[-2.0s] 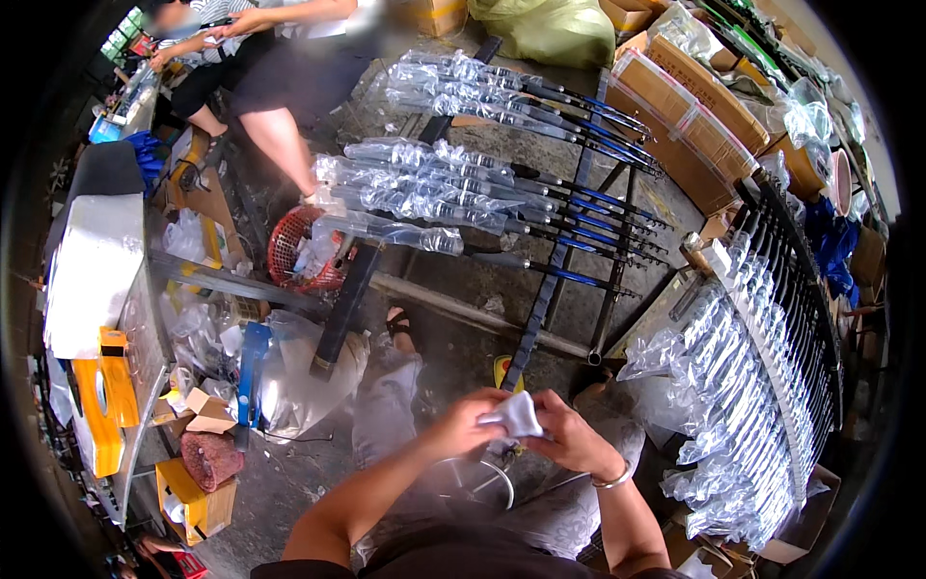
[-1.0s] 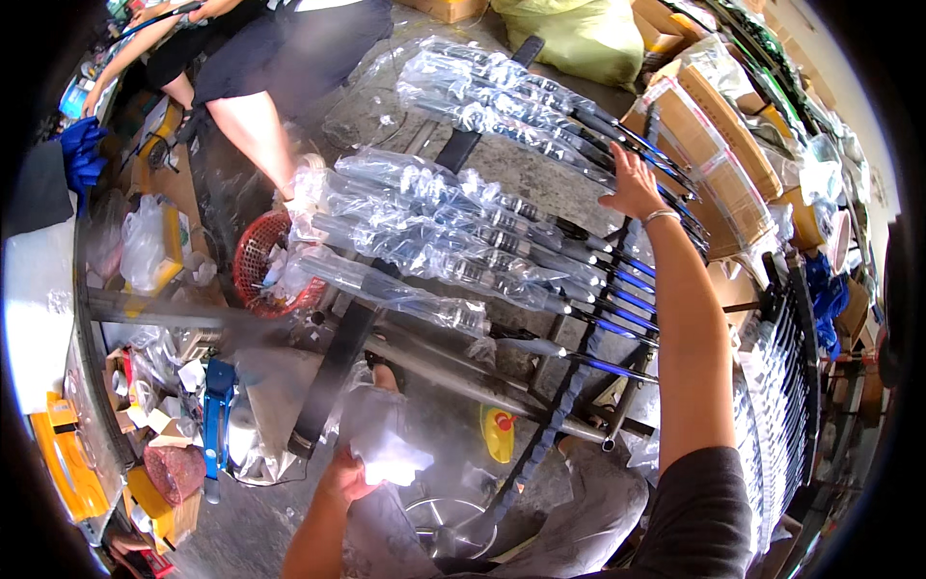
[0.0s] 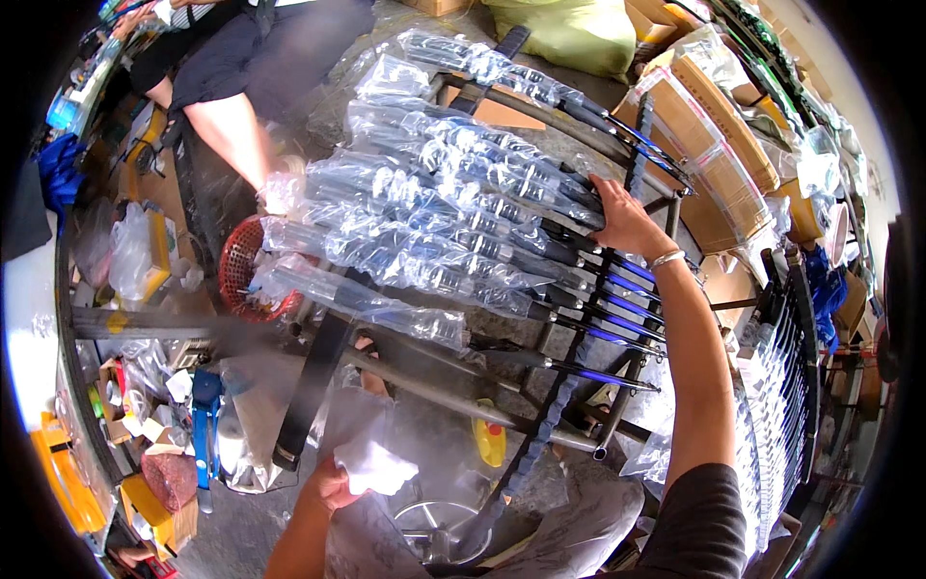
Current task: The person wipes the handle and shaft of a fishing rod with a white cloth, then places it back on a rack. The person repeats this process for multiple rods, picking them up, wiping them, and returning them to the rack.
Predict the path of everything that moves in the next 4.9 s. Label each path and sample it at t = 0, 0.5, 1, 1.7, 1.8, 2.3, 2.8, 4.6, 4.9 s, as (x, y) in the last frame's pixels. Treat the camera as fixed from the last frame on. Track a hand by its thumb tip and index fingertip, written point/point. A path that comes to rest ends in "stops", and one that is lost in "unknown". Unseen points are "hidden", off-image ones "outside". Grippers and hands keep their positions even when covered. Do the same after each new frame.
white cloth: (375, 468) (367, 470) (378, 474) (373, 460) (373, 460) (373, 455) (476, 554) outside outside
blue and black fishing rod with wrapped handle: (567, 106) (567, 106) (584, 108) (455, 406) (457, 412) (461, 423) (462, 433) outside outside
blue and black fishing rod with wrapped handle: (572, 97) (572, 97) (588, 97) (461, 390) (463, 397) (472, 402) stops
left hand: (343, 473)/(369, 445) (338, 479)/(360, 451) (345, 474)/(368, 444) (346, 469)/(366, 436) (346, 471)/(364, 434) (348, 463)/(364, 436) (462, 557)/(471, 541) outside outside
right hand: (597, 229)/(594, 177) (610, 142)/(617, 105) (624, 136)/(633, 120) (527, 407)/(534, 383) (525, 412)/(530, 392) (517, 433)/(531, 399) (487, 569)/(481, 539) outside outside

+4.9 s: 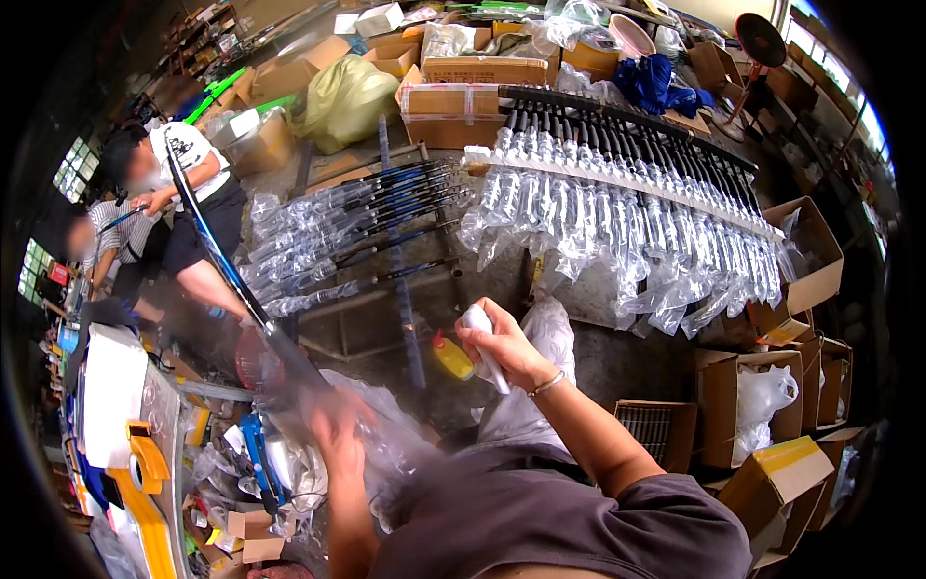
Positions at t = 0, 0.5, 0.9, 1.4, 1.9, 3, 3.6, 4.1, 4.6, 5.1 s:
white cloth: (479, 333) (474, 284) (377, 241) (329, 247) (337, 230) (333, 218) (324, 271) (333, 267) (332, 246) (333, 239)
blue and black fishing rod with wrapped handle: (289, 355) (313, 304) (338, 268) (335, 270) (335, 265) (332, 258) (321, 258) (321, 264) (326, 263) (330, 269)
left hand: (348, 402)/(341, 396) (340, 355)/(350, 346) (348, 330)/(344, 320) (341, 332)/(316, 315) (345, 330)/(319, 310) (333, 348)/(342, 316) (316, 348)/(351, 330) (304, 352)/(364, 342) (310, 344)/(359, 332) (327, 345)/(352, 329)
right hand: (462, 333)/(469, 325) (466, 298)/(464, 268) (394, 259)/(362, 229) (361, 276)/(314, 252) (361, 266)/(321, 240) (351, 260)/(310, 238) (340, 287)/(309, 272) (343, 286)/(319, 266) (353, 280)/(314, 259) (355, 282)/(313, 257)

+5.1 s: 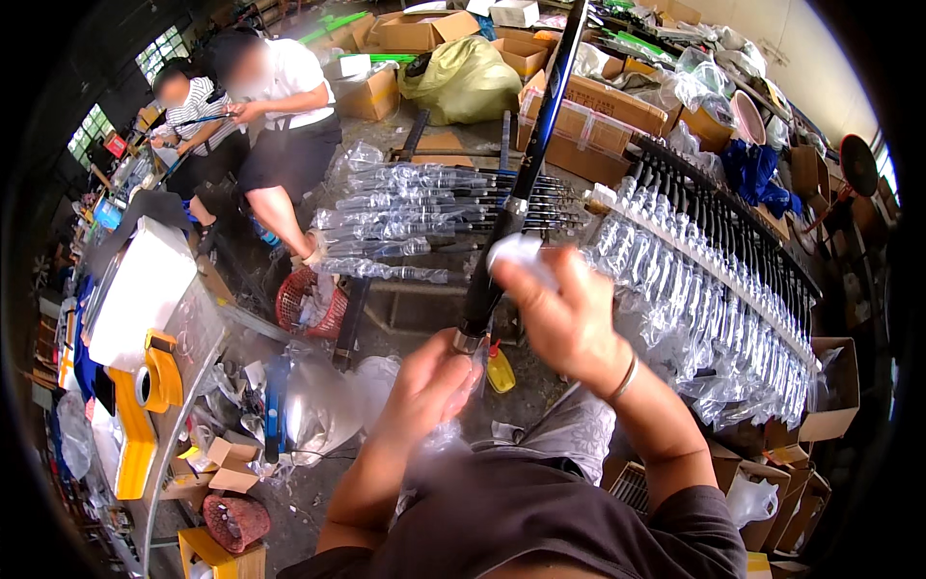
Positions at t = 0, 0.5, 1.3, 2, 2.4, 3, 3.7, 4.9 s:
white cloth: (518, 256) (531, 253) (518, 274) (535, 260) (514, 285) (516, 268) (520, 273) (518, 298)
blue and black fishing rod with wrapped handle: (489, 278) (498, 280) (494, 283) (497, 289) (493, 292) (490, 293) (489, 295) (485, 320)
left hand: (464, 355)/(482, 341) (482, 358)/(479, 334) (472, 362)/(462, 325) (468, 368)/(450, 332) (454, 364)/(441, 326) (455, 362)/(442, 323) (467, 374)/(458, 335) (434, 377)/(493, 407)
right hand: (519, 305)/(497, 269) (524, 312)/(503, 279) (531, 311)/(510, 271) (532, 311)/(512, 272) (528, 314)/(515, 277) (513, 323)/(497, 286) (526, 306)/(511, 267) (520, 329)/(504, 289)

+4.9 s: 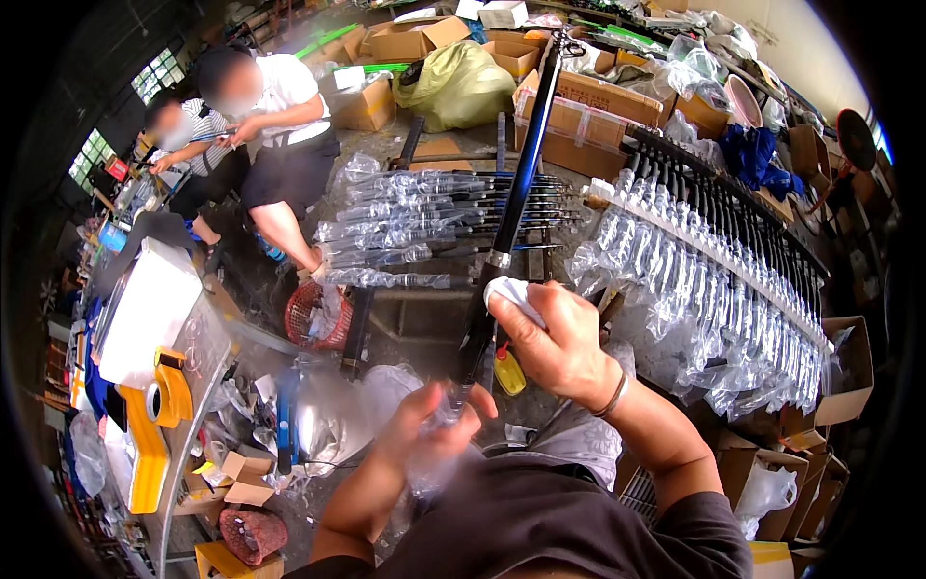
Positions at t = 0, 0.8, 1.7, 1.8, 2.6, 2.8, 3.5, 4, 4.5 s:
white cloth: (509, 297) (498, 305) (519, 326) (533, 299) (568, 193) (579, 194) (582, 203) (612, 190) (604, 210)
blue and black fishing rod with wrapped handle: (480, 321) (470, 309) (466, 260) (472, 270) (485, 299) (481, 299) (472, 301) (501, 332) (507, 356)
left hand: (432, 380)/(494, 407) (429, 370)/(481, 410) (460, 333)/(464, 340) (465, 342)/(465, 342) (457, 369)/(441, 358) (443, 362)/(426, 345) (425, 360)/(405, 346) (463, 405)/(462, 384) (449, 413)/(472, 452)
right hand: (515, 328)/(493, 289) (505, 318)/(493, 284) (515, 329)/(496, 299) (534, 314)/(520, 272) (584, 235)/(555, 202) (577, 242)/(550, 214) (569, 242)/(551, 214) (578, 229)/(567, 203) (577, 245)/(571, 229)

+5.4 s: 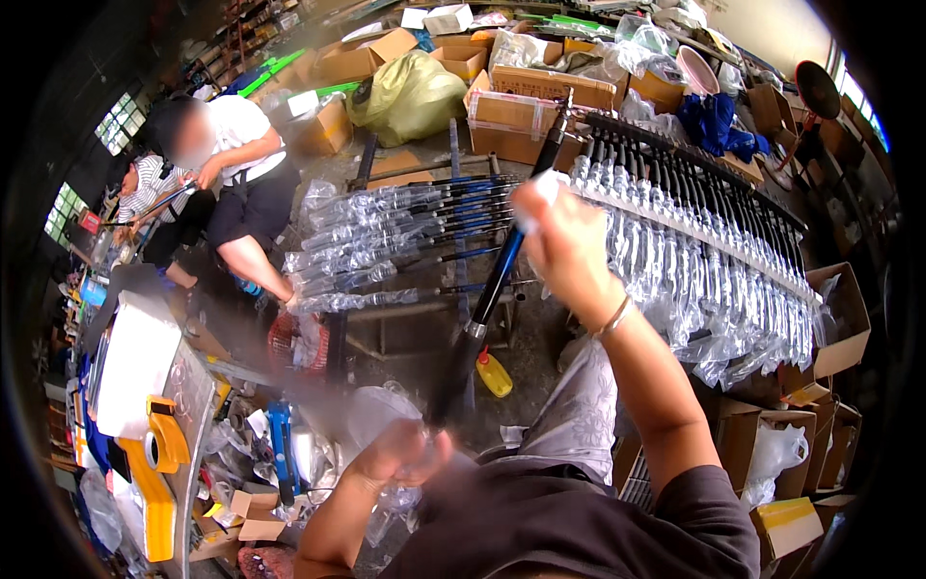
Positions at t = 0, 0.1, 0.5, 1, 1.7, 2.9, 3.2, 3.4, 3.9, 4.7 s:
white cloth: (540, 195) (524, 214) (494, 262) (492, 254) (573, 192) (527, 353) (551, 369) (577, 387) (571, 383) (568, 382)
blue and black fishing rod with wrapped handle: (457, 372) (456, 364) (445, 344) (440, 332) (424, 285) (375, 240) (382, 231) (388, 213) (409, 202) (415, 218)
left hand: (418, 436)/(439, 454) (427, 431)/(439, 439) (432, 411)/(415, 400) (407, 398)/(386, 390) (422, 378)/(418, 375) (397, 290)/(420, 297) (408, 284)/(431, 292) (416, 277)/(441, 286) (443, 263)/(461, 273) (441, 264)/(463, 273)
right hand: (512, 239)/(504, 221) (505, 253)/(493, 237) (503, 266)/(483, 251) (501, 262)/(480, 242) (556, 201)/(563, 168) (512, 350)/(515, 330) (547, 359)/(541, 355) (574, 361)/(565, 371) (574, 357)/(564, 374) (568, 357)/(560, 377)

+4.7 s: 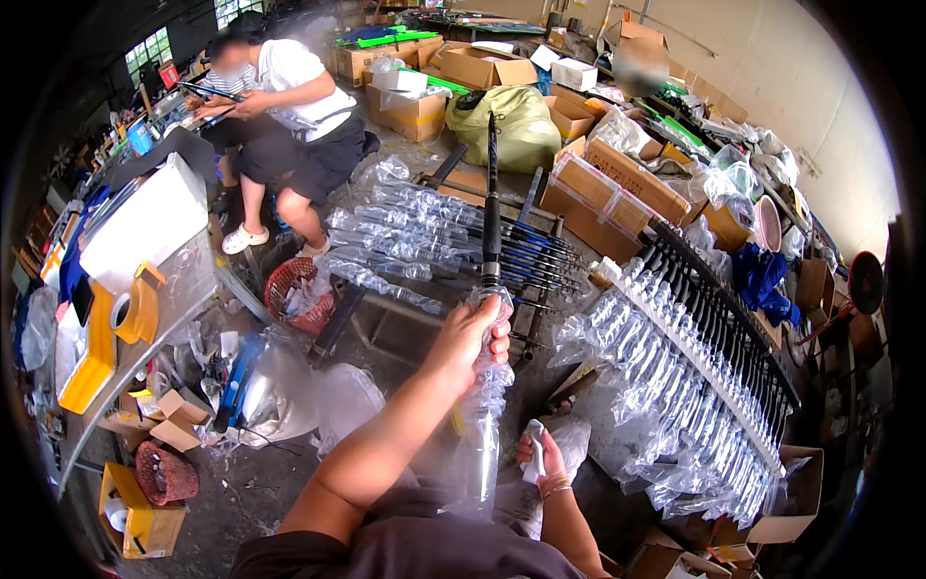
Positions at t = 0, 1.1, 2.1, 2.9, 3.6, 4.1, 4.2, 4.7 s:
white cloth: (534, 450) (532, 449) (531, 450) (530, 450) (541, 411) (525, 299) (525, 299) (494, 304)
blue and black fishing rod with wrapped handle: (492, 243) (493, 253) (493, 262) (490, 261) (498, 269) (516, 283) stops
left hand: (495, 295)/(508, 313) (497, 305)/(503, 324) (497, 297)/(509, 318) (495, 297)/(506, 320) (502, 312)/(510, 333) (511, 338)/(521, 359) (509, 339)/(520, 360) (510, 342)/(524, 366)
right hand: (546, 428)/(529, 442) (544, 429)/(527, 441) (542, 430)/(528, 433) (540, 429)/(528, 432) (548, 369)/(545, 376) (536, 234)/(506, 243) stops

